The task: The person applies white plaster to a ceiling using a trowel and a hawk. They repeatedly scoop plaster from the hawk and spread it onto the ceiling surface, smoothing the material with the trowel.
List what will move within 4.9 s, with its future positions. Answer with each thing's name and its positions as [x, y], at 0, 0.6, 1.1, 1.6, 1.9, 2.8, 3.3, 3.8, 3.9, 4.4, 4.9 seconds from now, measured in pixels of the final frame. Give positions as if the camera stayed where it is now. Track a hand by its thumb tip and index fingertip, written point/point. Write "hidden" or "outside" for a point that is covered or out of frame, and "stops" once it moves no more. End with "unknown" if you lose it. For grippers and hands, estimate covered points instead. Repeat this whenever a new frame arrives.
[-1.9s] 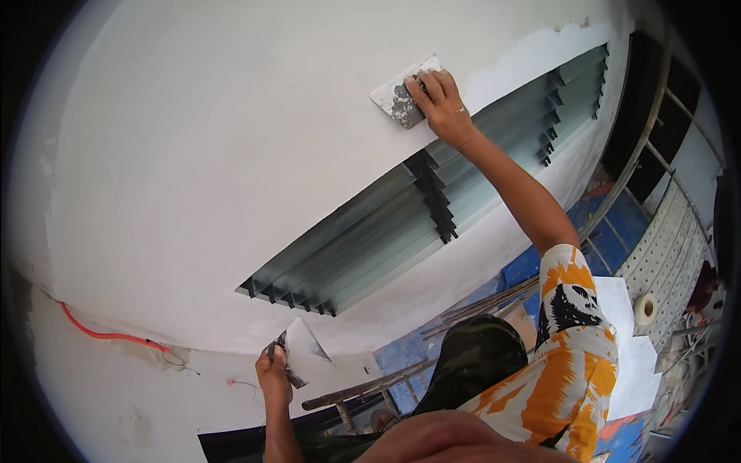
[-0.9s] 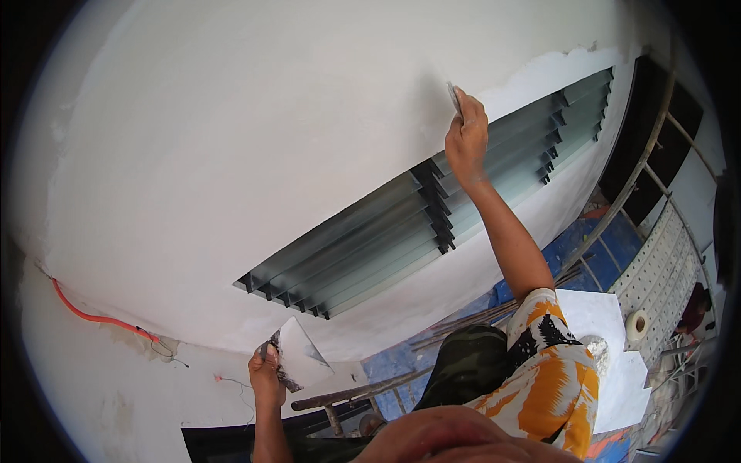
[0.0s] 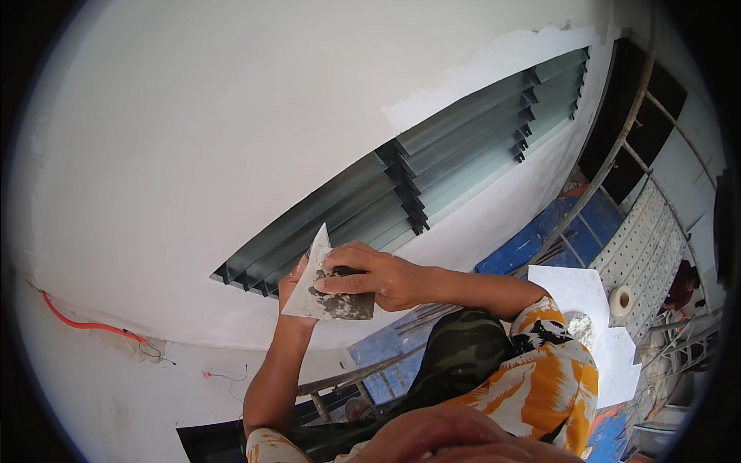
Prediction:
plaster-crusted metal scraper: [326, 289] [606, 349] [557, 361] [561, 366] [560, 357] [566, 368] [532, 264] [523, 261] [539, 242] [505, 251] [460, 246]
wide steel scraper used as a hawk: [317, 245] [288, 234] [300, 248] [332, 245] [337, 249] [401, 261] [509, 257] [468, 223] [470, 232] [476, 260] [420, 252]
left hand: [297, 260]/[313, 251] [287, 245]/[294, 212] [303, 237]/[308, 218] [325, 236]/[336, 232] [327, 238]/[339, 235] [391, 247]/[400, 244] [499, 241]/[512, 242] [445, 215]/[448, 206] [440, 221]/[442, 210] [473, 282]/[485, 266] [394, 233]/[408, 234]
right hand: [359, 282]/[322, 282] [603, 368]/[607, 352] [564, 378]/[560, 365] [559, 384]/[559, 367] [561, 376]/[559, 361] [566, 381]/[566, 368] [533, 287]/[529, 262] [544, 245]/[532, 241] [551, 236]/[542, 231] [515, 243]/[499, 237] [471, 259]/[463, 239]

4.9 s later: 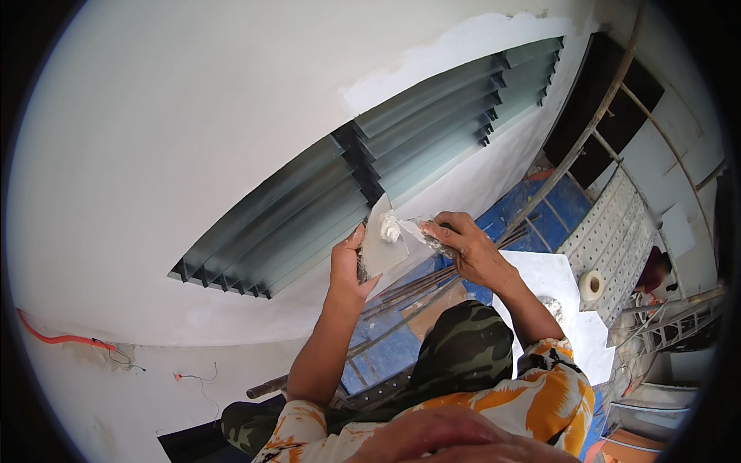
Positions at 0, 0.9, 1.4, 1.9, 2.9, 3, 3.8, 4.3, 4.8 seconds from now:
plaster-crusted metal scraper: [424, 235] [461, 23] [432, 21] [429, 42] [430, 66] [446, 65] [414, 59] [378, 21] [457, 32]
wide steel scraper used as a hawk: [381, 241] [244, 318] [238, 311] [237, 313] [237, 319] [238, 318] [238, 319] [244, 314] [238, 328]
left hand: [352, 222]/[367, 222] [229, 314]/[230, 306] [220, 305]/[226, 306] [219, 309]/[224, 306] [220, 311]/[223, 308] [220, 311]/[223, 308] [223, 311]/[225, 312] [228, 309]/[231, 309] [221, 321]/[220, 315]
right hand: [436, 248]/[426, 227] [456, 47]/[462, 33] [429, 47]/[436, 33] [438, 61]/[438, 47] [447, 78]/[447, 60] [454, 72]/[456, 55] [427, 66]/[428, 53] [390, 45]/[390, 20] [453, 53]/[458, 34]

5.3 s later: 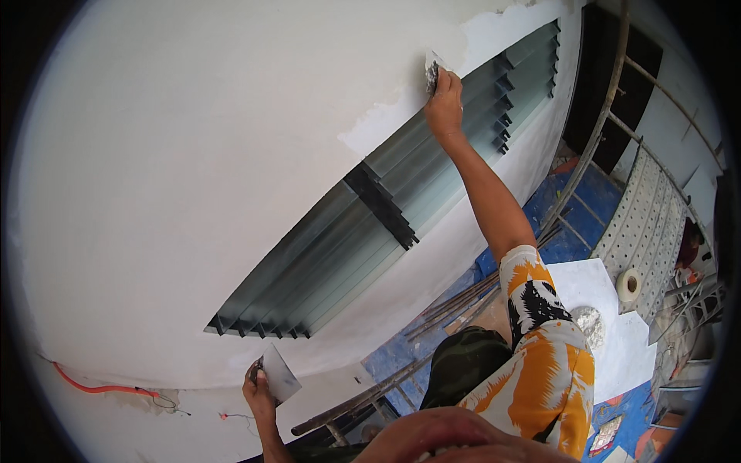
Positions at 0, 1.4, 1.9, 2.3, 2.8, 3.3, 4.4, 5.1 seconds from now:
plaster-crusted metal scraper: [433, 72] [433, 95] [369, 109] [443, 63] [313, 195] [378, 264] [475, 56] [335, 167]
wide steel scraper used as a hawk: [278, 374] [276, 375] [278, 375] [273, 390] [284, 365] [312, 300] [268, 375] [268, 381]
left hand: [261, 371]/[259, 364] [256, 373]/[257, 367] [259, 371]/[258, 365] [253, 386]/[254, 379] [258, 362]/[266, 350] [282, 307]/[289, 290] [252, 378]/[250, 367] [251, 385]/[248, 371]
right hand: [432, 94]/[435, 71] [428, 121]/[432, 99] [390, 123]/[378, 93] [444, 87]/[446, 62] [330, 225]/[320, 195] [393, 284]/[374, 269] [473, 76]/[476, 58] [352, 193]/[347, 160]

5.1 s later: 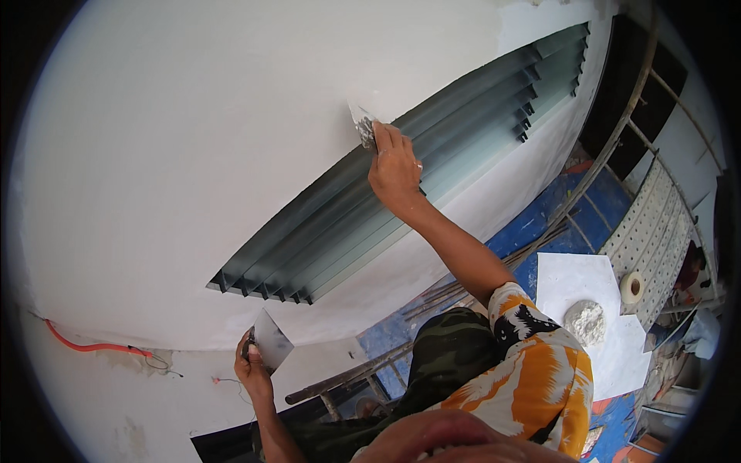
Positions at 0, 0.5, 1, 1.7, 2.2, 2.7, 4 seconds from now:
plaster-crusted metal scraper: [364, 125] [453, 81] [356, 135] [507, 45] [367, 125] [431, 181] [375, 270]
wide steel scraper used as a hawk: [270, 341] [271, 345] [272, 344] [262, 353] [281, 342] [339, 256] [332, 251]
left hand: [252, 344]/[249, 330] [249, 347]/[247, 336] [249, 345]/[248, 335] [234, 354]/[241, 349] [249, 338]/[259, 324] [322, 266]/[319, 247] [297, 250]/[306, 237]
right hand: [379, 153]/[377, 119] [439, 105]/[447, 79] [375, 155]/[370, 123] [501, 66]/[506, 46] [380, 149]/[377, 115] [451, 185]/[428, 167] [403, 271]/[370, 272]

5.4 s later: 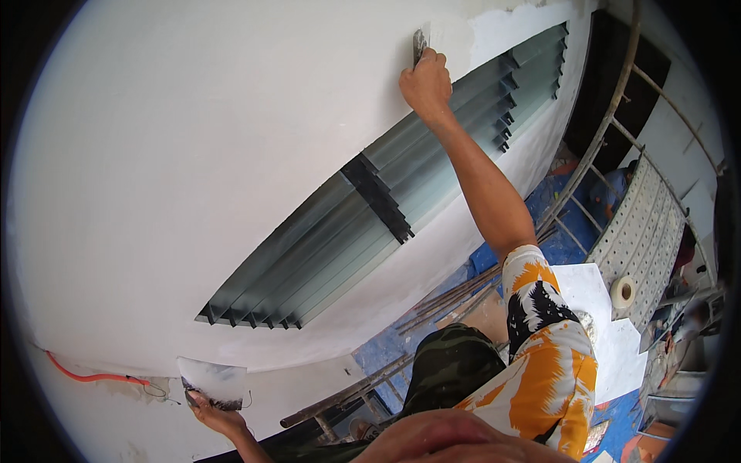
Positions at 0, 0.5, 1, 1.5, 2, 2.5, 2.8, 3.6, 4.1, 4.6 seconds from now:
plaster-crusted metal scraper: [419, 46] [409, 81] [408, 58] [451, 54] [356, 156] [440, 82] [461, 60] [451, 81] [336, 124] [465, 77]
wide steel scraper used as a hawk: [213, 383] [214, 382] [214, 385] [214, 395] [213, 395] [210, 396] [212, 399] [213, 410] stops
left hand: [191, 392]/[189, 381] [191, 391]/[190, 382] [188, 392]/[191, 382] [192, 402]/[191, 391] [188, 404]/[188, 390] [186, 402]/[191, 387] [187, 405]/[192, 390] [190, 417]/[192, 399] [193, 406]/[194, 389] [191, 412]/[194, 396]
right hand: [416, 73]/[427, 56] [427, 90]/[420, 68] [420, 84]/[420, 58] [447, 83]/[452, 61] [376, 174]/[369, 149] [453, 105]/[454, 86] [460, 83]/[464, 66] [450, 107]/[451, 84] [346, 159]/[357, 124] [461, 95]/[463, 76]

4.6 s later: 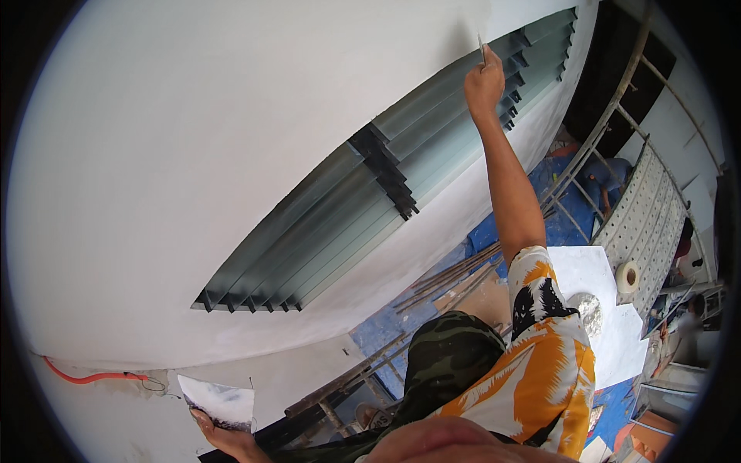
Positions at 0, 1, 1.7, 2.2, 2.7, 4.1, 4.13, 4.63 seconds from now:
plaster-crusted metal scraper: [482, 49] [346, 137] [343, 129] [343, 127] [312, 160] [489, 65] [486, 67] [460, 87]
wide steel scraper used as a hawk: [218, 403] [224, 399] [218, 404] [214, 403] [214, 397] [228, 382] stops
left hand: [193, 411]/[194, 392] [196, 405]/[199, 385] [193, 410]/[195, 390] [190, 409]/[192, 388] [191, 403]/[192, 383] [204, 385]/[209, 362] stops
right hand: [477, 66]/[480, 47] [367, 157]/[360, 123] [359, 159]/[362, 125] [365, 154]/[360, 121] [338, 184]/[336, 156] [481, 68]/[478, 66] [476, 70]/[473, 67] [448, 88]/[444, 85]

